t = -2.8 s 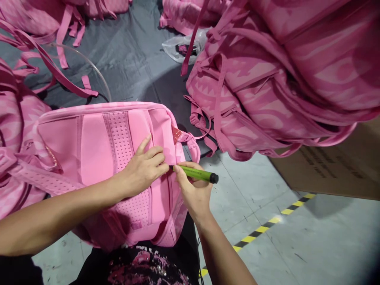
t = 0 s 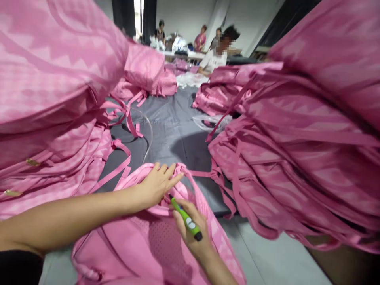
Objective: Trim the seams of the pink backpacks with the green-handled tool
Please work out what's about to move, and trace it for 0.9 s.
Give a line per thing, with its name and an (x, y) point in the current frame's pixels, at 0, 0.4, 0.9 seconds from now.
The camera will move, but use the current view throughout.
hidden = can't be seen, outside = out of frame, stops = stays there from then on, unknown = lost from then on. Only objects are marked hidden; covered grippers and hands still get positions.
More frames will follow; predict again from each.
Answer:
green-handled trimming tool: (186, 218) (186, 214) (185, 210)

